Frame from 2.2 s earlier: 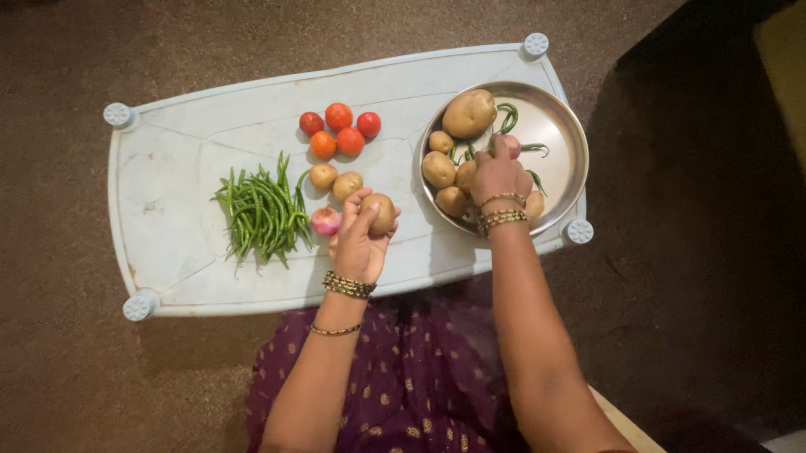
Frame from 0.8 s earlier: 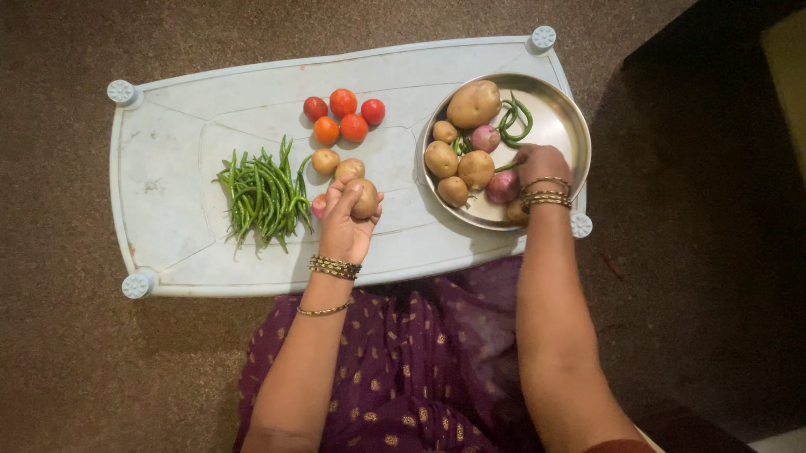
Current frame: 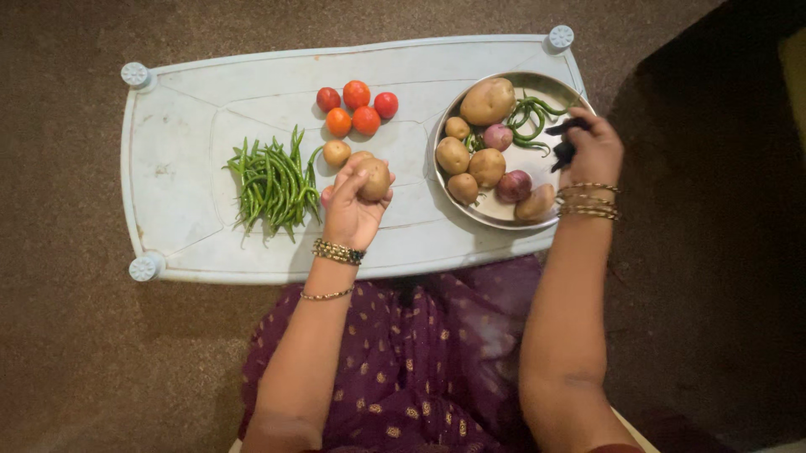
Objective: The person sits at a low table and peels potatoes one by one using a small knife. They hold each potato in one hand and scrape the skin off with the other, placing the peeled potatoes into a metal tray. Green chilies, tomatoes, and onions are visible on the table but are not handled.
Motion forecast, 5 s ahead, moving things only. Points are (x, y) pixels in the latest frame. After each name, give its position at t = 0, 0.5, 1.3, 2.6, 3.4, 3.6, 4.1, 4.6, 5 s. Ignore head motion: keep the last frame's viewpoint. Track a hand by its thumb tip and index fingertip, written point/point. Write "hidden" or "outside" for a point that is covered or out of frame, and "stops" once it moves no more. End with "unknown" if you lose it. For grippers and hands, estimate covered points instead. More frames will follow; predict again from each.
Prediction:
round brown potato: (371, 179) (387, 175) (401, 196) (383, 200) (385, 193) (385, 181) (392, 182) (396, 178) (399, 180)
small black scrubbing cloth: (564, 142) (418, 178) (445, 169) (501, 160) (677, 139) (573, 152) (417, 182) (414, 172) (429, 150)
left hand: (363, 172)/(364, 156) (371, 165)/(376, 151) (411, 182)/(414, 154) (381, 173)/(402, 166) (369, 164)/(384, 154) (372, 164)/(379, 152) (380, 167)/(388, 155) (385, 164)/(393, 150) (387, 164)/(393, 154)
right hand: (568, 131)/(572, 109) (415, 166)/(408, 154) (444, 155)/(439, 141) (496, 137)/(489, 123) (653, 137)/(703, 107) (569, 145)/(572, 121) (419, 175)/(407, 166) (415, 158)/(412, 159) (429, 149)/(435, 124)

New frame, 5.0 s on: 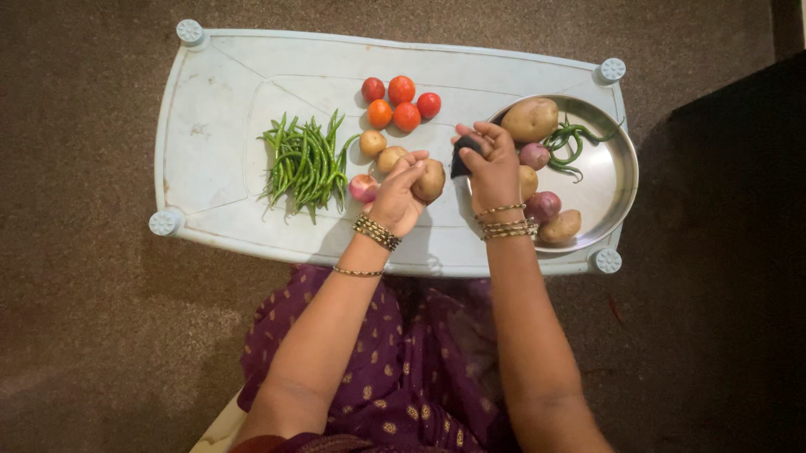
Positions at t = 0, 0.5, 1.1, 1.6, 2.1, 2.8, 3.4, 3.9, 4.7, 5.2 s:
round brown potato: (427, 180) (429, 181) (421, 175) (431, 172) (426, 170) (420, 154) (441, 170) (435, 163) (446, 179) (430, 171)
small black scrubbing cloth: (463, 155) (441, 163) (428, 156) (447, 163) (434, 153) (417, 170) (457, 155) (438, 181) (457, 156) (436, 158)
left hand: (418, 162)/(425, 154) (419, 159)/(433, 155) (402, 144)/(422, 146) (422, 152)/(425, 144) (409, 147)/(428, 143) (408, 147)/(414, 137) (432, 157)/(437, 147) (420, 150)/(428, 147) (447, 171)/(447, 160) (415, 151)/(429, 145)
right hand: (464, 154)/(475, 131) (434, 163)/(431, 154) (423, 175)/(420, 162) (437, 166)/(442, 155) (428, 171)/(428, 159) (415, 187)/(414, 178) (461, 160)/(460, 151) (429, 199)/(431, 188) (465, 153)/(453, 153) (426, 179)/(432, 170)

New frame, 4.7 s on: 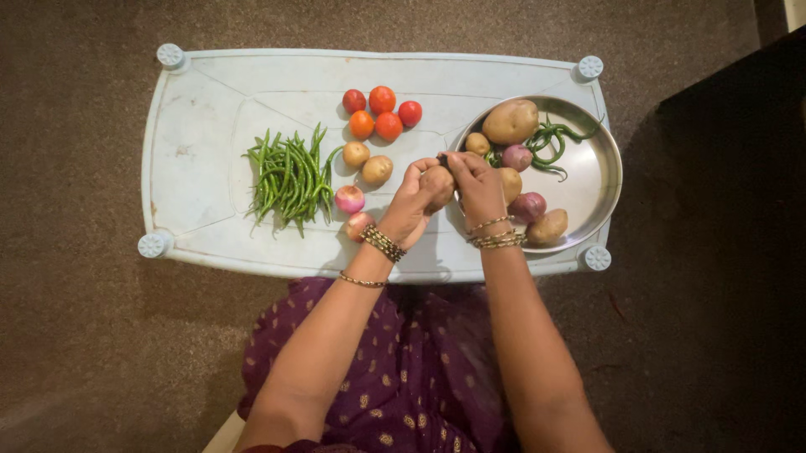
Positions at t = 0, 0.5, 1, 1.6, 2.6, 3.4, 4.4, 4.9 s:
round brown potato: (436, 185) (419, 178) (415, 162) (439, 189) (422, 181) (409, 165) (431, 180) (407, 166)
small black scrubbing cloth: (445, 161) (423, 166) (420, 169) (448, 163) (423, 166) (410, 177) (438, 160) (408, 175)
left hand: (435, 177)/(435, 166) (404, 159)/(417, 152) (395, 153)/(410, 144) (438, 177)/(442, 168) (406, 158)/(420, 151) (385, 152)/(405, 147) (422, 169)/(432, 154) (373, 150)/(405, 146)
right hand: (453, 158)/(441, 159) (414, 186)/(419, 177) (413, 186)/(416, 178) (451, 158)/(451, 156) (429, 174)/(428, 161) (410, 192)/(406, 185) (449, 161)/(445, 158) (406, 196)/(400, 185)

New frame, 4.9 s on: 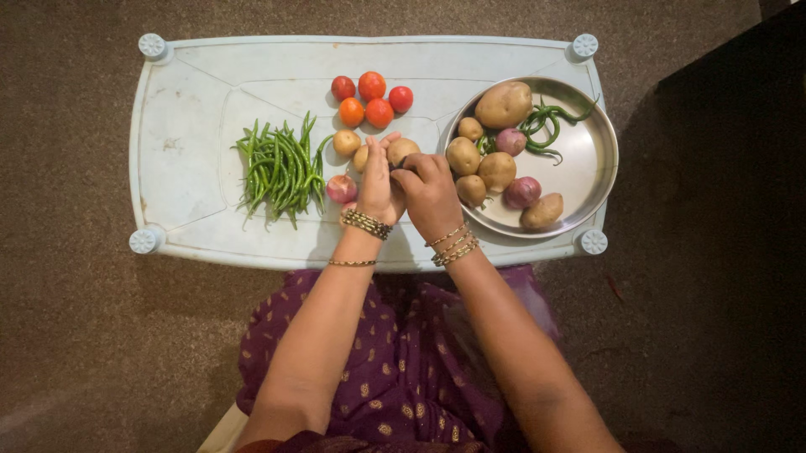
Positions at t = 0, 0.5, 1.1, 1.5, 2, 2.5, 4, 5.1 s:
round brown potato: (402, 155) (412, 157) (426, 166) (415, 167) (396, 152) (421, 169) (408, 166) (402, 158)
small black scrubbing cloth: (402, 164) (414, 152) (438, 153) (421, 150) (402, 163) (424, 149) (423, 152) (415, 162)
left hand: (367, 139)/(400, 134) (387, 145)/(412, 136) (422, 158)/(423, 142) (400, 150)/(406, 138) (382, 143)/(389, 132) (411, 152)/(418, 144) (406, 153)/(405, 142) (395, 148)/(396, 136)
right hand: (401, 185)/(394, 173) (409, 165)/(412, 160) (444, 144)/(436, 150) (420, 158)/(425, 153) (397, 179)/(400, 174) (431, 149)/(430, 147) (423, 155)/(427, 150) (411, 164)/(415, 157)

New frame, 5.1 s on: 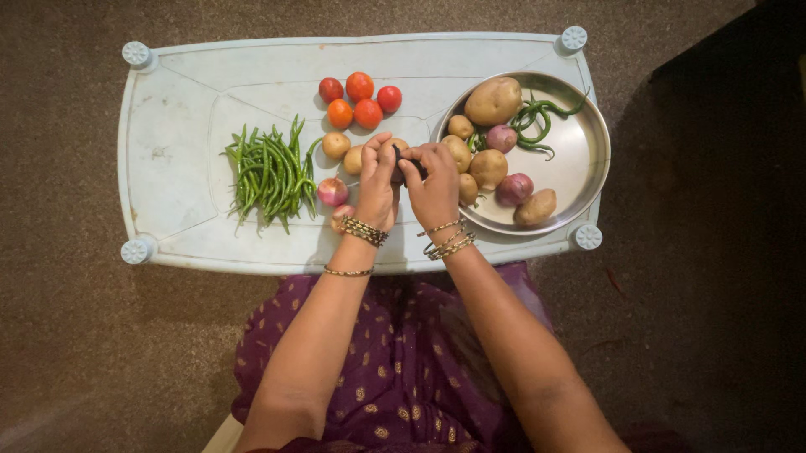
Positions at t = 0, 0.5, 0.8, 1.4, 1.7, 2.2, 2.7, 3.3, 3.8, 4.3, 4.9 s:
round brown potato: (394, 157) (403, 171) (406, 170) (398, 169) (386, 153) (399, 167) (408, 167) (397, 153) (423, 167) (388, 149) (417, 171)
small black scrubbing cloth: (407, 161) (411, 158) (417, 159) (407, 156) (390, 163) (407, 155) (414, 145) (407, 149) (430, 142) (399, 155) (415, 150)
left hand: (387, 148)/(388, 135) (390, 150)/(407, 145) (416, 163)/(409, 148) (386, 151)/(389, 142) (367, 145)/(381, 136) (386, 147)/(396, 138) (401, 154)/(403, 141) (378, 145)/(393, 133) (416, 161)/(417, 146) (367, 143)/(384, 135) (410, 156)/(419, 144)
right hand: (403, 164)/(407, 157) (407, 158)/(408, 149) (423, 148)/(418, 149) (410, 159)/(410, 152) (387, 182)/(386, 175) (403, 161)/(405, 152) (425, 148)/(424, 143) (399, 169)/(399, 160) (442, 141)/(439, 144) (393, 184)/(391, 179) (428, 145)/(413, 148)

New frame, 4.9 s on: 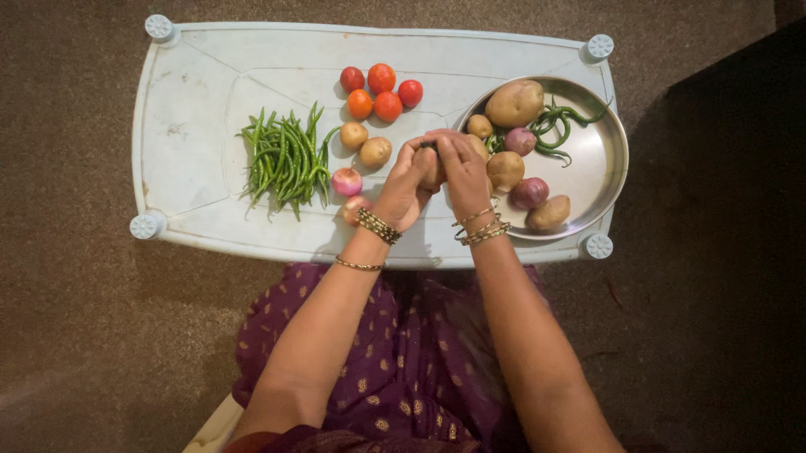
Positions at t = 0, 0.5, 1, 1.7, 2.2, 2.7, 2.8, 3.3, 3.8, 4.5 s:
round brown potato: (429, 166) (426, 165) (405, 146) (449, 183) (426, 164) (431, 174) (440, 176) (434, 182) (435, 179) (436, 175)
small black scrubbing cloth: (429, 145) (427, 140) (397, 155) (453, 156) (432, 141) hidden hidden hidden hidden (444, 148)
left hand: (424, 151)/(432, 140) (416, 150)/(423, 138) (377, 139)/(405, 129) (462, 185)/(451, 156) (408, 149)/(424, 141) (424, 153)/(437, 147) (439, 158)/(448, 151) (431, 160)/(440, 155) (400, 151)/(436, 144) (436, 164)/(435, 149)
right hand: (443, 141)/(428, 142) (442, 140)/(427, 133) (401, 167)/(393, 142) (461, 135)/(453, 133) (441, 141)/(427, 140) (443, 140)/(430, 137) (457, 135)/(441, 136) (444, 144)/(439, 145) (410, 162)/(411, 143) (457, 139)/(440, 139)

